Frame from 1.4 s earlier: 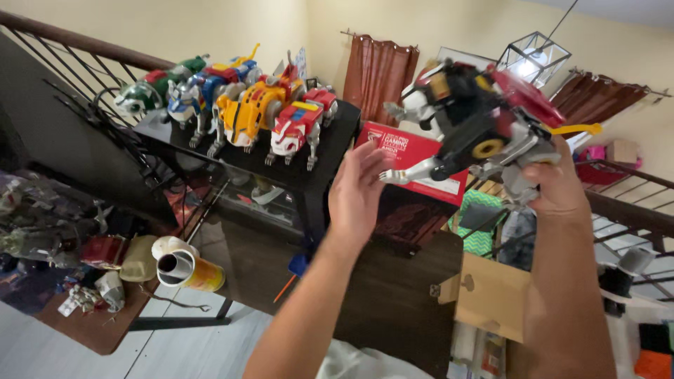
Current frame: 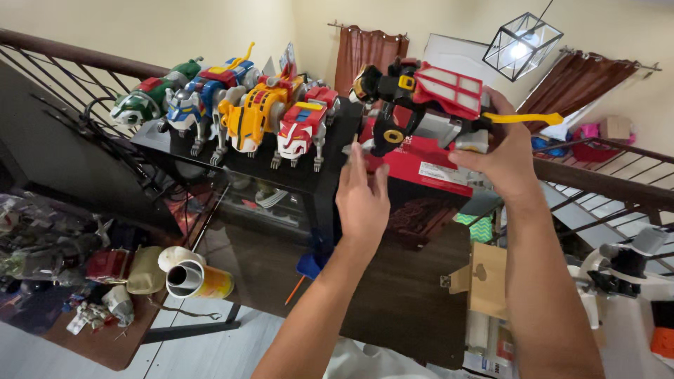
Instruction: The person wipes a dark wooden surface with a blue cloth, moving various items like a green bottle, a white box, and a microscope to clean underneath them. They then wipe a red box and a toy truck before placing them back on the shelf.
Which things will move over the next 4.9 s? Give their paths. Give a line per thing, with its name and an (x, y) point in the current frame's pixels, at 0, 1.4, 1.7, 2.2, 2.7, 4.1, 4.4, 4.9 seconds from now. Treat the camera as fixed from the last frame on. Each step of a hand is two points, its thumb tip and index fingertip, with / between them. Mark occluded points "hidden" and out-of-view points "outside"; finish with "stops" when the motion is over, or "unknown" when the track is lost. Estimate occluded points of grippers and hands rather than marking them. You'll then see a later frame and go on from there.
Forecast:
black robot lion toy with red wings: (434, 105) (408, 118) (412, 118) (402, 112) (405, 121) (405, 112) (406, 113) (400, 113)
left hand: (383, 165)/(356, 141) (384, 166)/(362, 147) (383, 162)/(364, 145) (382, 159)/(359, 145) (382, 168)/(363, 153) (460, 151)/(396, 123) stops
right hand: (452, 159)/(483, 93) (507, 148)/(484, 131) (503, 154)/(482, 131) (492, 164)/(493, 140) (458, 185)/(482, 162) (464, 189)/(480, 169) (462, 185)/(476, 166) (449, 189)/(464, 170)

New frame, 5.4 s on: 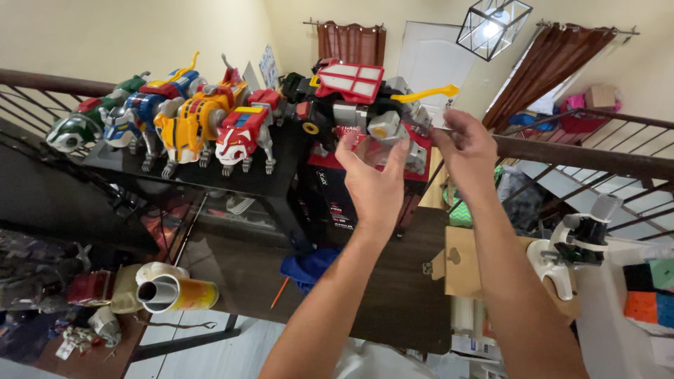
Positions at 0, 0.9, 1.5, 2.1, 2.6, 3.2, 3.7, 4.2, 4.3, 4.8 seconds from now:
yellow can with a tube inside: (181, 294) (181, 294) (166, 325) (354, 263) (371, 267) (367, 254) stops
white bottle: (158, 272) (158, 272) (158, 272) (158, 272) (158, 272) (158, 272) (158, 272) (162, 307) (200, 304) (379, 298)
blue cloth: (309, 267) (309, 267) (309, 267) (309, 267) (309, 267) (333, 302) (288, 306) (328, 309) (328, 321) (410, 335)
left hand: (405, 143)/(357, 132) (356, 271)/(348, 262) (199, 324)/(161, 331) (354, 284)/(334, 265) (370, 282)/(349, 255) (369, 324)/(372, 313) (208, 325)/(180, 327) (193, 308)/(158, 303) (223, 315)/(197, 298) (385, 315)/(374, 283)
right hand: (436, 137)/(446, 115) (464, 185)/(489, 171) (262, 339)/(256, 303) (366, 306)/(372, 273) (368, 290)/(379, 256) (363, 273)/(378, 258) (298, 338)/(302, 306) (340, 307)/(352, 313) (349, 305)/(341, 314) (416, 336)/(425, 328)

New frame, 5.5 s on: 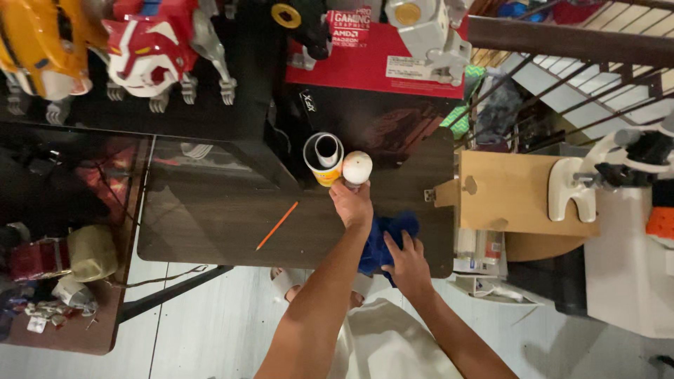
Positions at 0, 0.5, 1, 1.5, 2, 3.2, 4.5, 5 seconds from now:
blue cloth: (388, 240) (338, 249) (222, 211) (226, 207) (226, 207) (226, 207) (178, 228) (283, 213)
orange pencil: (277, 225) (277, 225) (277, 225) (277, 225) (277, 225) (277, 225) (240, 228) (381, 269)
olive green container: (92, 253) (92, 253) (92, 253) (92, 253) (81, 251) (399, 196) (356, 203) (356, 203)
thin brown stick: (168, 277) hidden hidden hidden hidden (387, 250) (342, 273) (342, 273)
left hand: (367, 181)/(345, 179) (313, 230)/(310, 229) (83, 301)/(72, 302) (94, 264)/(64, 266) (86, 268)/(44, 262) (386, 211)/(382, 200) (166, 222)/(138, 209) (285, 242)/(280, 229)
right hand: (384, 269)/(385, 233) (341, 231)/(352, 240) (197, 219)/(230, 208) (138, 278)/(154, 258) (92, 267)/(113, 254) (404, 217)/(405, 201) (246, 243)/(239, 226) (376, 279)/(384, 276)

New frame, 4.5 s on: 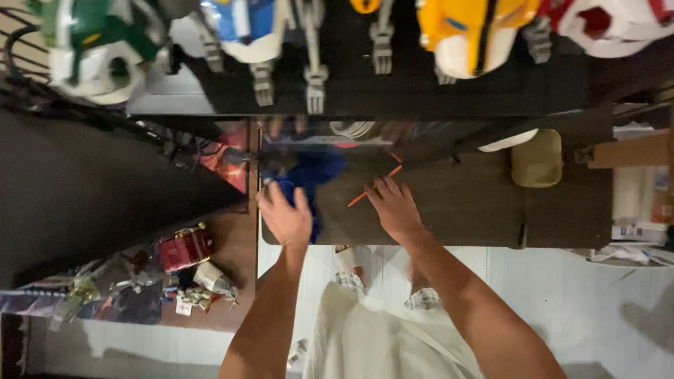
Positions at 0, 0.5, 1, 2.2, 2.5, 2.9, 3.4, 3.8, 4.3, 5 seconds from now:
blue cloth: (300, 195) (401, 168) (521, 157) (489, 156) stops
orange pencil: (371, 188) (534, 216) (594, 177) hidden hidden (584, 160) (584, 160) (584, 160) hidden hidden
small blue and white robot figure: (197, 298) (197, 298) hidden (214, 270) (222, 267) (267, 255) (418, 191) (403, 188) (328, 215) (244, 249)
small white and grey packet: (214, 279) (214, 279) hidden (243, 257) (260, 257) (339, 213) (544, 161) (565, 170) stops
grey mech model: (105, 286) (105, 286) (105, 286) (105, 286) (105, 286) (105, 286) (105, 286) (105, 286) (105, 286) (101, 268)
left hand: (299, 190)/(270, 180) (420, 198)/(410, 184) (527, 179)/(504, 154) (223, 272)/(213, 283) (234, 274)/(235, 274) (279, 268)/(275, 262) (427, 212)/(418, 205) (409, 207)/(400, 198) (316, 240)/(304, 229) (147, 255)/(108, 260)
right hand: (380, 203)/(370, 187) (530, 227)/(538, 223) (581, 189)/(591, 187) (252, 270)/(256, 255) (271, 272)/(271, 259) (350, 237)/(351, 221) (531, 181)/(541, 179) (509, 177)/(523, 170) (332, 230)/(331, 216) (246, 251)/(250, 232)

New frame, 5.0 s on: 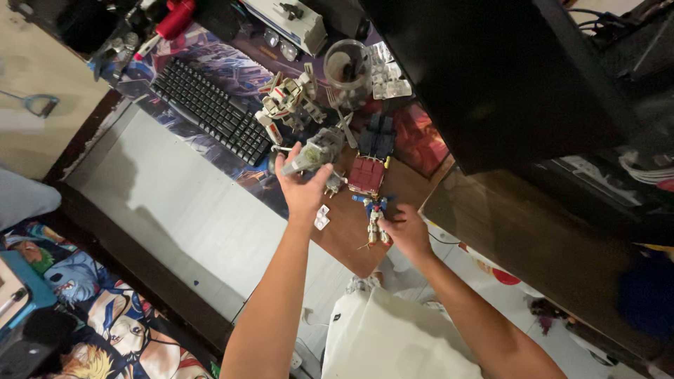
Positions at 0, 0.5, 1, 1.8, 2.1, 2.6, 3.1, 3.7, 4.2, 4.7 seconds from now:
small blue and white robot figure: (375, 217) hidden hidden (375, 224) (375, 224) (376, 216) (314, 183) (322, 184) stops
grey mech model: (317, 153) (307, 180) (381, 257) (483, 205) (483, 206) (496, 212) stops
red and blue toy truck: (372, 159) (372, 159) (372, 159) (372, 159) (372, 159) (372, 159) (372, 159) (379, 163) (403, 262) (530, 306)
left hand: (330, 166)/(293, 148) (328, 185)/(298, 172) (401, 271)/(357, 247) (497, 216)/(461, 201) (491, 226)/(451, 198) (384, 231)/(365, 217) (326, 195)/(305, 186) (363, 184)/(360, 175) (382, 291)/(374, 275) (487, 314)/(480, 298)
right hand: (382, 221)/(393, 207) (343, 225)/(350, 182) (399, 284)/(408, 242) (471, 214)/(471, 210) (476, 212)/(478, 205) (407, 254)/(406, 243) (378, 215)/(400, 186) (375, 199)/(390, 164) (397, 302)/(408, 257) (491, 323)/(519, 289)

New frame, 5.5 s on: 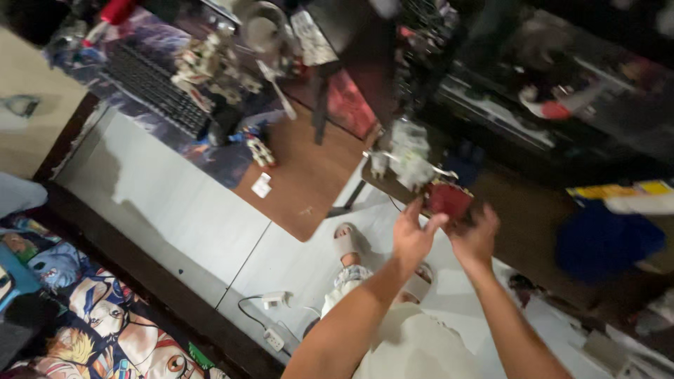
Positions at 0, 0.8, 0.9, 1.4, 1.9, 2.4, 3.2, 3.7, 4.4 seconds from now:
white robot figure with red stripes: (211, 67) (226, 62) (223, 60) (206, 63) (463, 184) (567, 174) (556, 160) (547, 159) (517, 166)
left hand: (442, 218)/(423, 204) (244, 87)/(196, 54) (240, 82)/(210, 60) (217, 94)/(195, 69) (444, 205)/(440, 153) (557, 186)/(570, 153) (539, 164)/(561, 139) (522, 155)/(544, 136) (369, 202)/(370, 197)
right hand: (444, 220)/(468, 208) (275, 148)/(281, 111) (259, 129)/(265, 82) (287, 152)/(299, 111) (447, 230)/(454, 206) (531, 189)/(541, 176) (516, 174)/(525, 168) (508, 179)/(523, 166) (386, 235)/(389, 217)

